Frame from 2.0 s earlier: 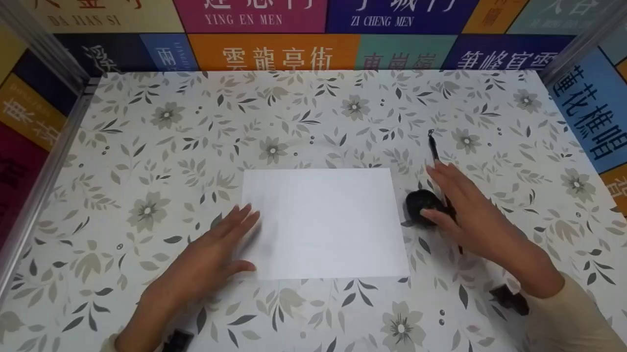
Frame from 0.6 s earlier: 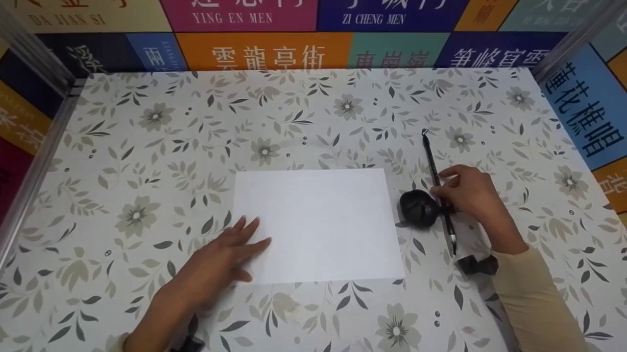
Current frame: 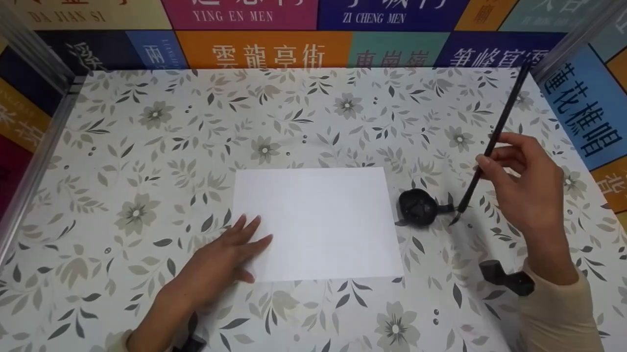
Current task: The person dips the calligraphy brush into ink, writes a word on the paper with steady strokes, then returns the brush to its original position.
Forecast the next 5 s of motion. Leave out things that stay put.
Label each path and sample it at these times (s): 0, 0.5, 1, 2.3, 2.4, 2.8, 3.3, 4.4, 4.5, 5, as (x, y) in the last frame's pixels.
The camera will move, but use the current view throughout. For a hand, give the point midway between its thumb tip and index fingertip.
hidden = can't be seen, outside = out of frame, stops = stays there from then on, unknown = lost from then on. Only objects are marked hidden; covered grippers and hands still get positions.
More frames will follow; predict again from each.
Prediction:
black calligraphy brush: (493, 142) (469, 149) (486, 142) (296, 119) (292, 121) (282, 132) (283, 132) (266, 148) (263, 151) (279, 133)
right hand: (488, 146) (458, 162) (468, 152) (290, 125) (285, 128) (277, 136) (280, 135) (265, 152) (262, 156) (274, 141)

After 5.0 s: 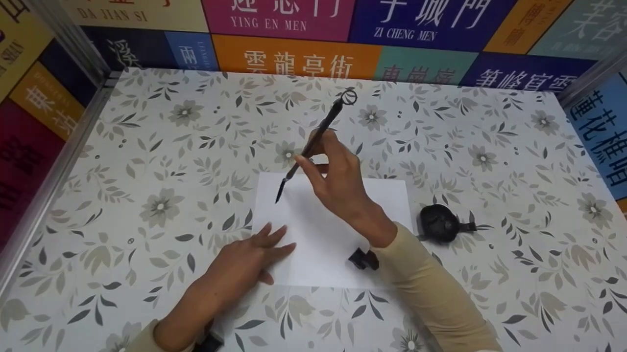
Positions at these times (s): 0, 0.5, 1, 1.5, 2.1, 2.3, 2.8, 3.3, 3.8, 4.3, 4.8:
black calligraphy brush: (315, 139) (311, 143) (308, 145) (306, 146) (302, 152) (299, 155) (295, 166) (298, 164) (301, 160) (330, 141) (342, 140)
right hand: (306, 146) (306, 146) (302, 148) (301, 151) (301, 159) (301, 163) (297, 169) (300, 166) (302, 160) (322, 142) (335, 146)

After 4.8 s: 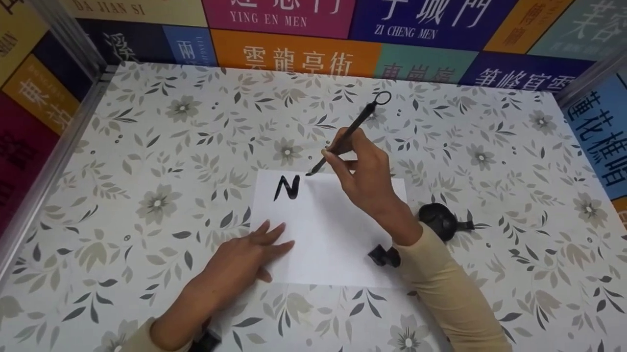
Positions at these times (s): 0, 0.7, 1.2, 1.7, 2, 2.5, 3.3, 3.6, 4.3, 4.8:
black calligraphy brush: (342, 138) (335, 143) (331, 146) (330, 145) (327, 149) (324, 154) (316, 167) (317, 166) (323, 160) (326, 157)
right hand: (335, 144) (329, 146) (325, 149) (326, 153) (325, 156) (323, 162) (321, 170) (322, 169) (329, 165) (331, 162)

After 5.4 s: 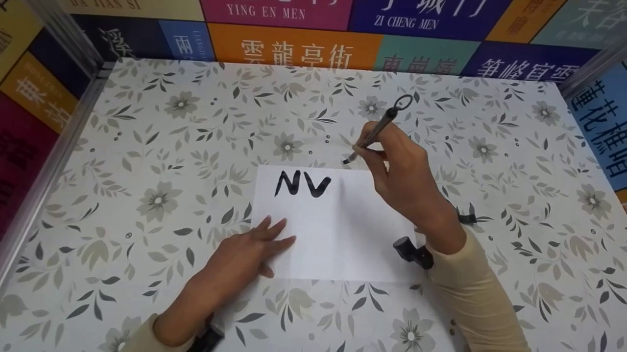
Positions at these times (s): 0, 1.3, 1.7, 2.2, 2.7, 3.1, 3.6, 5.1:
black calligraphy brush: (370, 136) (359, 140) (360, 141) (359, 142) (356, 145) (352, 149) (378, 131) (369, 137)
right hand: (363, 139) (355, 146) (355, 147) (355, 149) (353, 153) (350, 159) (369, 139) (364, 144)

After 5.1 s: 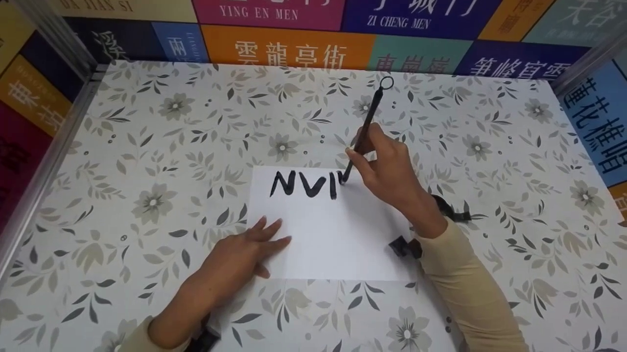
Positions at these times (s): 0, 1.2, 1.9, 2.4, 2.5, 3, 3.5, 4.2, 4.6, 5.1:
black calligraphy brush: (362, 136) (376, 132) (368, 136) (365, 137) (366, 137) (365, 138) (362, 139) (355, 143) (351, 144) (349, 146)
right hand: (358, 143) (368, 140) (362, 141) (361, 143) (361, 143) (363, 145) (360, 149) (354, 152) (351, 153) (349, 154)

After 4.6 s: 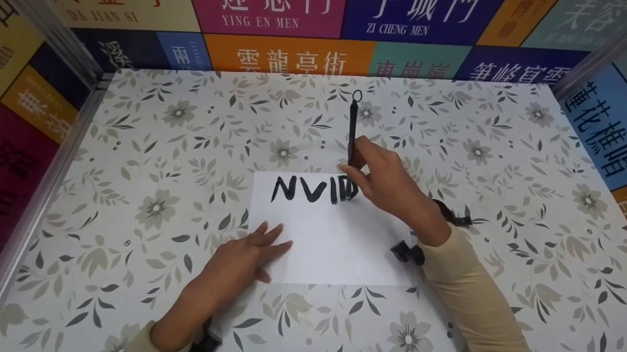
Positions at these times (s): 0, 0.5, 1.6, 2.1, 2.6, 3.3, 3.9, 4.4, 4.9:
black calligraphy brush: (351, 150) (348, 151) (408, 144) (402, 143) (397, 145) (395, 146) (394, 149) (392, 152) (413, 139)
right hand: (351, 158) (348, 159) (397, 148) (393, 148) (389, 150) (389, 152) (387, 157) (385, 160) (403, 147)

